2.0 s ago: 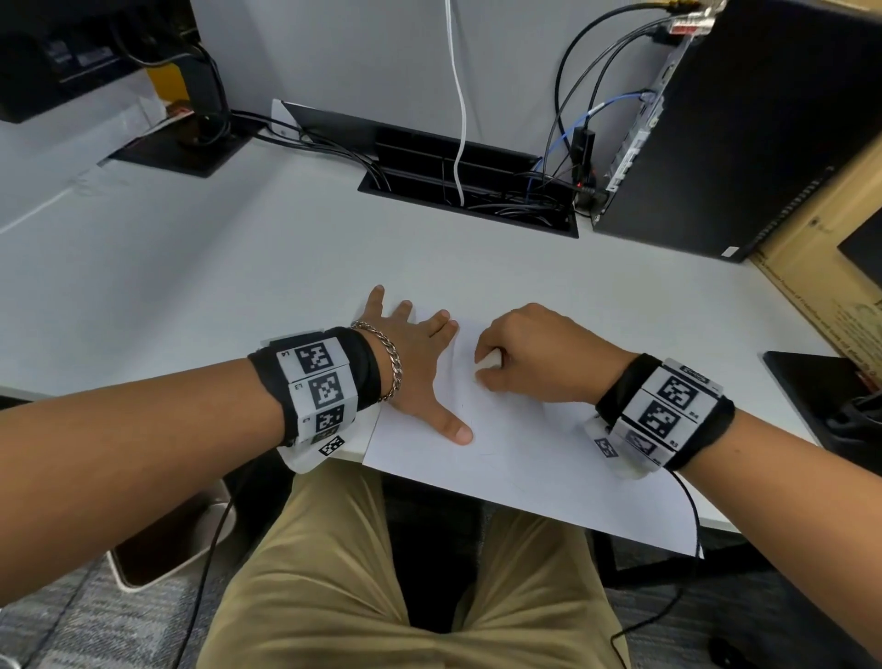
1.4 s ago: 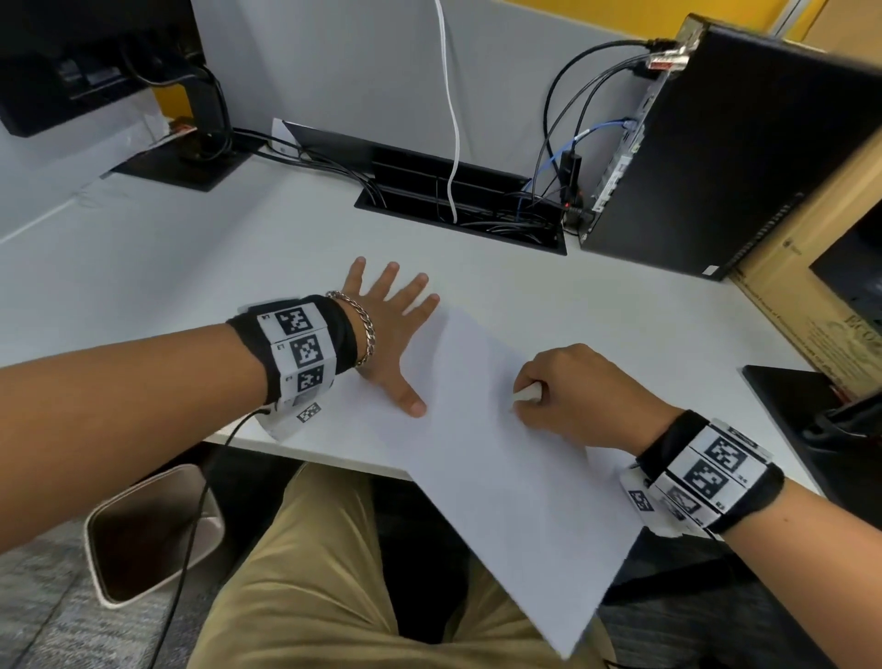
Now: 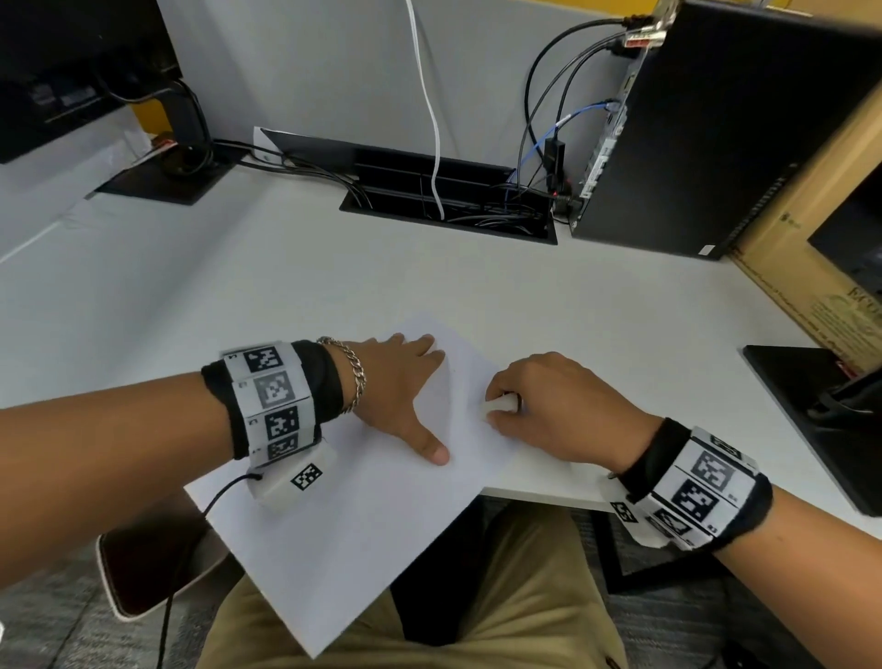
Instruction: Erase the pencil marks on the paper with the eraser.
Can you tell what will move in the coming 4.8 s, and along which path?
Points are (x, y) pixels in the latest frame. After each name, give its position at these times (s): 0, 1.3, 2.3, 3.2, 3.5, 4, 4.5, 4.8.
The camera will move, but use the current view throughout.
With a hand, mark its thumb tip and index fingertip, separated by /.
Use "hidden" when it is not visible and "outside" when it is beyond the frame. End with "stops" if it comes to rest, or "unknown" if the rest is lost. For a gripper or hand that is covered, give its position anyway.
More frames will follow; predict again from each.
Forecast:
small white eraser: (503, 404) (482, 362) (485, 388) (482, 411) (482, 385) (482, 371) (469, 389) (498, 363)
left hand: (445, 457)/(439, 347) (458, 457)/(456, 344) stops
right hand: (493, 411)/(485, 400) (474, 373)/(468, 359) (477, 395)/(477, 389) (476, 417)/(471, 407) (473, 391)/(467, 381) (472, 378)/(466, 367) (464, 392)/(465, 392) (483, 370)/(483, 363)

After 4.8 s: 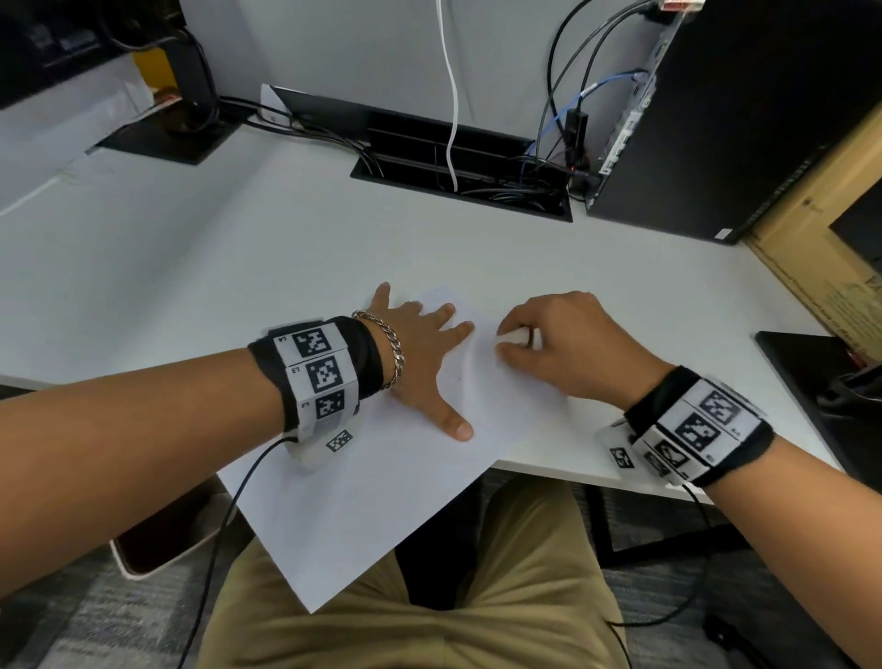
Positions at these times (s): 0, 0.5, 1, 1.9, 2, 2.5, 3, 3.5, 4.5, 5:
white sheet of paper: (393, 439) (405, 437) (422, 434) (422, 436) (421, 437) (421, 436) (421, 435) (437, 441) (513, 445) (514, 446)
small white eraser: (515, 338) (527, 357) (509, 321) (498, 315) (495, 324) (496, 342) (497, 331) (528, 360) (523, 350) (495, 338)
left hand: (474, 428)/(471, 317) (489, 390)/(454, 303) (476, 406)/(470, 305) (477, 407)/(468, 307) (476, 406)/(467, 307) (477, 406)/(469, 305) (477, 406)/(469, 307) (491, 402)/(466, 302) (483, 406)/(433, 321) (484, 408)/(442, 303)
right hand: (500, 345)/(499, 338) (516, 367)/(508, 354) (500, 332)/(496, 324) (495, 323)/(485, 314) (493, 333)/(484, 326) (491, 352)/(481, 341) (490, 342)/(482, 330) (516, 368)/(511, 357) (518, 358)/(508, 349) (487, 346)/(488, 340)

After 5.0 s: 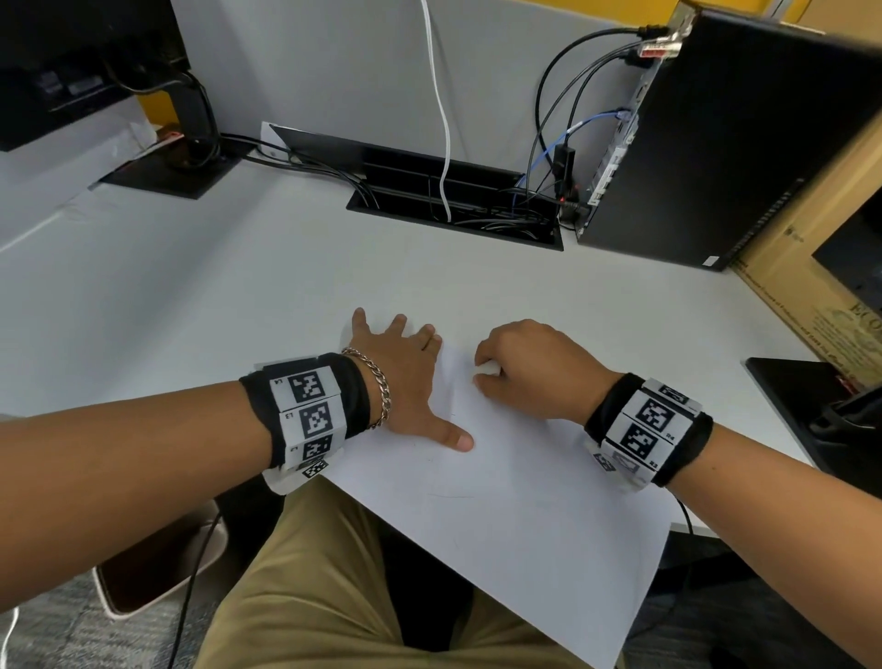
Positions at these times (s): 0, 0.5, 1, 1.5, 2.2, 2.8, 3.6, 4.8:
white sheet of paper: (507, 479) (507, 477) (506, 479) (508, 479) (506, 479) (535, 475) (531, 473) (528, 470)
small white eraser: (488, 368) (485, 376) (494, 364) (481, 387) (489, 373) (499, 391) (453, 358) (456, 351)
left hand: (476, 441)/(435, 333) (477, 438)/(434, 333) (478, 438)/(435, 332) (477, 439)/(434, 333) (476, 437)/(434, 331) (442, 444)/(425, 339) stops
right hand: (480, 376)/(481, 370) (479, 383)/(478, 375) (484, 369)/(487, 364) (475, 390)/(476, 385) (477, 378)/(479, 375) (492, 394)/(492, 393) (447, 364)/(444, 357) (445, 357)/(443, 348)

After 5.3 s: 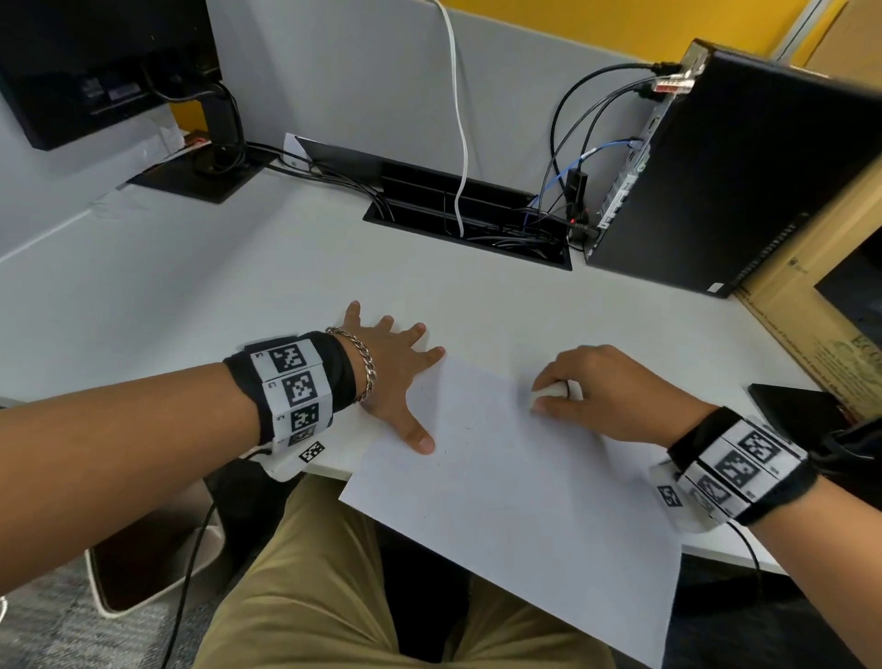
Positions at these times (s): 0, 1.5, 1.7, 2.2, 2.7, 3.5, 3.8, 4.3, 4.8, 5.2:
white sheet of paper: (521, 490) (426, 470) (427, 468) (426, 470) (426, 470) (430, 470) (430, 470) (465, 463) (489, 458) (493, 460)
small white eraser: (550, 393) (515, 363) (514, 354) (515, 348) (512, 355) (545, 369) (517, 401) (518, 413) (524, 393) (434, 378)
left hand: (435, 446)/(442, 343) (504, 430)/(482, 347) (505, 429)/(483, 338) (507, 429)/(485, 336) (507, 429)/(485, 337) (510, 429)/(488, 336) (467, 419)/(444, 314) (382, 443)/(375, 338) (409, 449)/(406, 342) (411, 465)/(412, 351)
right hand: (538, 404)/(531, 393) (512, 371)/(503, 365) (509, 362)/(502, 357) (510, 355)/(503, 349) (506, 362)/(498, 352) (534, 376)/(534, 377) (505, 404)/(504, 395) (509, 416)/(503, 408) (513, 399)/(507, 385) (424, 387)/(422, 368)

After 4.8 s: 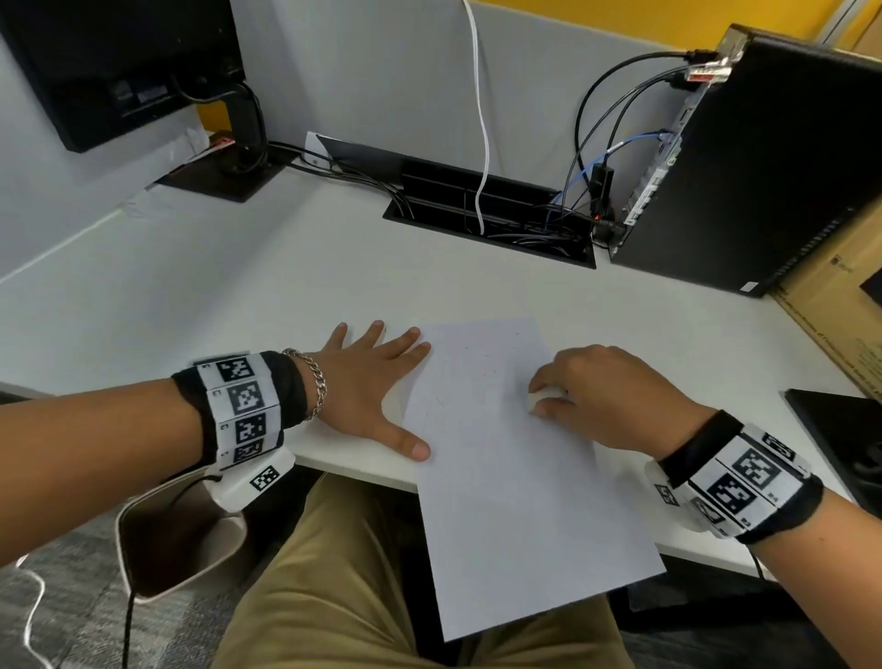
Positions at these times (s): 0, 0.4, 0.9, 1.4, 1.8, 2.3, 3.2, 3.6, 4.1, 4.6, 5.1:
white sheet of paper: (510, 462) (514, 464) (512, 463) (512, 462) (513, 462) (512, 463) (516, 463) (494, 432) (511, 411) stops
small white eraser: (546, 396) (454, 379) (445, 383) (450, 377) (445, 395) (437, 424) (462, 406) (512, 430) (499, 418) (478, 430) (486, 410)
left hand: (428, 451)/(426, 342) (430, 468)/(431, 351) (430, 472)/(425, 349) (432, 472)/(427, 349) (432, 473)/(427, 349) (433, 473)/(426, 348) (433, 474)/(427, 347) (436, 470)/(419, 356) (428, 447)/(481, 362) (424, 447)/(482, 371) (423, 444)/(481, 362)
right hand: (534, 401)/(528, 387) (443, 388)/(441, 368) (435, 390)/(433, 373) (437, 382)/(440, 369) (434, 400)/(434, 387) (428, 430)/(430, 418) (451, 414)/(445, 397) (501, 432)/(497, 419) (487, 427)/(482, 410) (468, 438)/(466, 426) (474, 414)/(472, 402)

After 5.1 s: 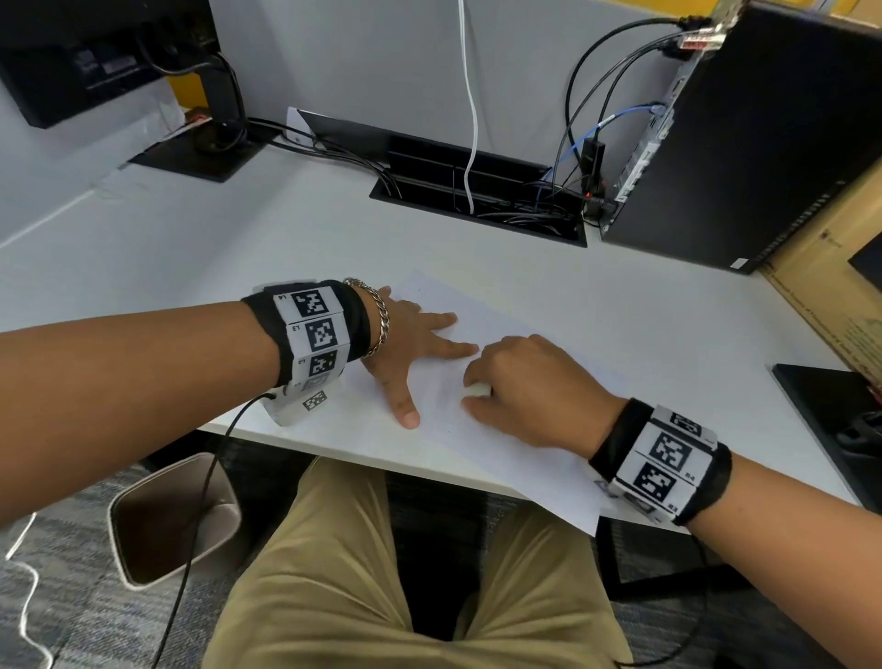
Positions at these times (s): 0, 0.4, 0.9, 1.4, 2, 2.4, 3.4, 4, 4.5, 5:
white sheet of paper: (502, 392) (502, 392) (501, 393) (491, 415) (465, 460) (460, 454) stops
small white eraser: (477, 390) (480, 382) (469, 397) (534, 381) (518, 441) (473, 377) (448, 347) (450, 372) (446, 364) (426, 369)
left hand: (414, 425)/(471, 343) (414, 427)/(472, 343) (413, 426)/(471, 343) (399, 409)/(467, 309) (411, 429)/(425, 324) (399, 432)/(435, 322) (395, 432)/(438, 322) (394, 432)/(433, 321) (395, 432)/(434, 320) (394, 433)/(437, 330)
right hand: (465, 395)/(463, 382) (468, 386)/(469, 379) (461, 401)/(474, 403) (525, 391)/(523, 386) (503, 444)/(513, 445) (463, 388)/(458, 371) (441, 359)/(435, 345) (444, 381)/(435, 370) (438, 374)/(429, 365) (425, 379)/(413, 376)

